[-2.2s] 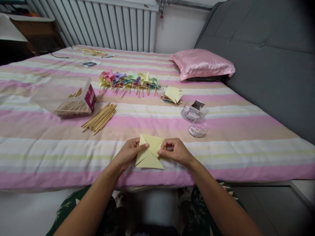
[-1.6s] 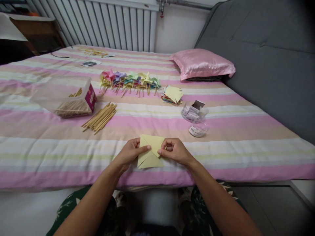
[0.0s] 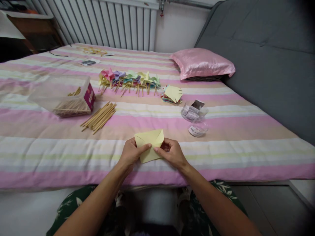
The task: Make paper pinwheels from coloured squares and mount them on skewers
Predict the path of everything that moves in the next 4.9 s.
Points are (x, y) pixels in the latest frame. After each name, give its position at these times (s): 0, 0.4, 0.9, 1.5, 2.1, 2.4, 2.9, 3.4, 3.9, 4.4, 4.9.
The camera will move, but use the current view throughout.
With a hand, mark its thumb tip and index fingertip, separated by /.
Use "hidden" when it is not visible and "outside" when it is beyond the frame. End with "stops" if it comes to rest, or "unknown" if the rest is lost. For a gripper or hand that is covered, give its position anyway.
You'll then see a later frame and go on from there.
yellow paper pinwheel square: (151, 146) (153, 148) (154, 151) (155, 151) (154, 153) (154, 153) (154, 153) (154, 153) (145, 141) (146, 144) (148, 144)
left hand: (152, 144)/(150, 139) (156, 147)/(153, 141) (155, 148)/(154, 148) (153, 145)/(153, 149) (156, 153)/(154, 152) (155, 152)/(153, 151) (155, 153)/(154, 152) (155, 153)/(153, 152) (144, 140)/(143, 139) (146, 144)/(147, 142) (150, 144)/(148, 144)
right hand: (154, 149)/(154, 144) (156, 147)/(155, 146) (158, 149)/(157, 148) (158, 149)/(157, 148) (157, 153)/(155, 152) (156, 152)/(155, 151) (158, 147)/(159, 150) (162, 139)/(162, 142) (166, 146)/(162, 139) (155, 155)/(152, 152) (154, 147)/(156, 149)

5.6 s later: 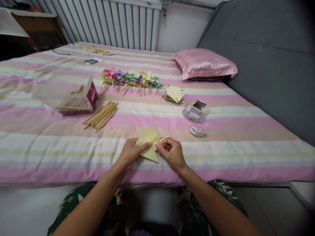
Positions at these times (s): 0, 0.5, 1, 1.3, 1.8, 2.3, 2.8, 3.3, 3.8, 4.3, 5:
yellow paper pinwheel square: (151, 144) (151, 144) (151, 144) (151, 144) (151, 144) (153, 143) (156, 144) (157, 151) (156, 153) (145, 139) (147, 141)
left hand: (154, 143)/(151, 143) (154, 143)/(151, 144) (153, 143)/(152, 144) (154, 144)/(152, 144) (153, 144)/(151, 143) (154, 143)/(153, 141) (158, 144)/(157, 143) (157, 149)/(159, 149) (157, 151)/(156, 148) (146, 137)/(143, 133) (148, 139)/(147, 136)
right hand: (156, 145)/(160, 148) (156, 145)/(159, 149) (156, 145)/(159, 149) (156, 145)/(159, 149) (155, 146)/(159, 147) (155, 147)/(155, 142) (158, 145)/(157, 144) (159, 149)/(159, 149) (156, 151)/(157, 151) (161, 144)/(165, 132) (152, 156)/(148, 153)

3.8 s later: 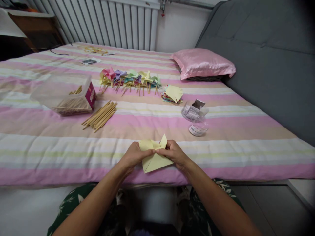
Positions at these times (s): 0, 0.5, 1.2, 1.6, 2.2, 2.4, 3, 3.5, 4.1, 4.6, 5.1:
yellow paper pinwheel square: (156, 153) (144, 139) (146, 141) (147, 141) (149, 141) (150, 141) (151, 141) (152, 141) (152, 142) (154, 144) (154, 152)
left hand: (156, 151)/(155, 148) (145, 137)/(142, 133) (147, 139)/(146, 136) (148, 140)/(147, 138) (151, 142)/(149, 140) (151, 142)/(149, 143) (153, 143)/(151, 143) (153, 144)/(151, 143) (153, 143)/(151, 142) (156, 145)/(155, 144) (154, 147)/(153, 150)
right hand: (155, 151)/(156, 151) (160, 143)/(164, 132) (151, 155)/(147, 152) (150, 153)/(149, 152) (154, 147)/(154, 148) (154, 146)/(154, 148) (155, 144)/(155, 147) (153, 146)/(154, 148) (155, 146)/(160, 135) (156, 145)/(157, 141) (156, 151)/(155, 142)

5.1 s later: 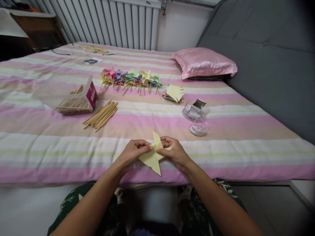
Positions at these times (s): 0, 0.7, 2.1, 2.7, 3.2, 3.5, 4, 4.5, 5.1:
yellow paper pinwheel square: (155, 151) (153, 160) (148, 142) (150, 141) (152, 140) (153, 140) (153, 140) (145, 137) (145, 138)
left hand: (154, 147)/(153, 150) (152, 158)/(149, 160) (147, 141)/(144, 144) (150, 141)/(146, 144) (153, 142)/(148, 146) (154, 142)/(150, 146) (154, 144)/(149, 147) (144, 137)/(141, 142) (144, 138)/(141, 143)
right hand: (157, 151)/(156, 141) (156, 158)/(153, 146) (149, 156)/(147, 154) (154, 148)/(154, 149) (156, 145)/(156, 147) (157, 144)/(157, 147) (156, 144)/(156, 146) (185, 127)/(192, 118) (194, 132)/(195, 133)

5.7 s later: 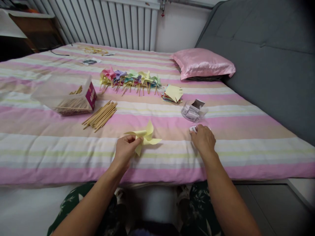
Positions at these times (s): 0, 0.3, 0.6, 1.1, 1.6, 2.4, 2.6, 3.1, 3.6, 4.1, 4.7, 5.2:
small metal pin: hidden hidden hidden hidden hidden hidden hidden hidden hidden (197, 119) (165, 134) (167, 139)
right hand: (193, 131)/(196, 130) (193, 131)/(196, 129) (193, 131)/(194, 131) (194, 128)/(195, 129) (192, 129)/(196, 131) (194, 126)/(194, 128) (194, 127)/(194, 129) (193, 127)/(194, 129) (193, 127)/(193, 129) (199, 123)/(196, 118) (170, 140)/(165, 135) (171, 140)/(168, 141)

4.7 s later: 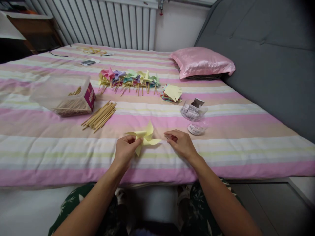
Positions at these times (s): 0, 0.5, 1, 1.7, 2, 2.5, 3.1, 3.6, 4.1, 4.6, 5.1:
yellow paper pinwheel square: (145, 138) (145, 139) (145, 139) (151, 139) (154, 140) (154, 140) (156, 139) (156, 140) stops
small metal pin: (164, 134) (166, 139) (167, 140) (153, 149) (153, 147) (154, 145) hidden hidden hidden hidden hidden
left hand: (144, 139)/(140, 143) (145, 139)/(141, 143) (145, 139)/(141, 143) (152, 141)/(146, 147) (155, 143)/(150, 147) (155, 144)/(149, 149) (156, 145)/(152, 149) (156, 144)/(151, 150) (157, 145)/(151, 149) (155, 144)/(149, 152) (155, 145)/(152, 151)
right hand: (169, 140)/(164, 134) (170, 140)/(168, 141) (171, 141)/(168, 142) (154, 148)/(153, 147) (155, 147)/(154, 146) (156, 146)/(155, 144) (156, 146)/(156, 146) (157, 145)/(160, 137) (156, 145)/(156, 142) stops

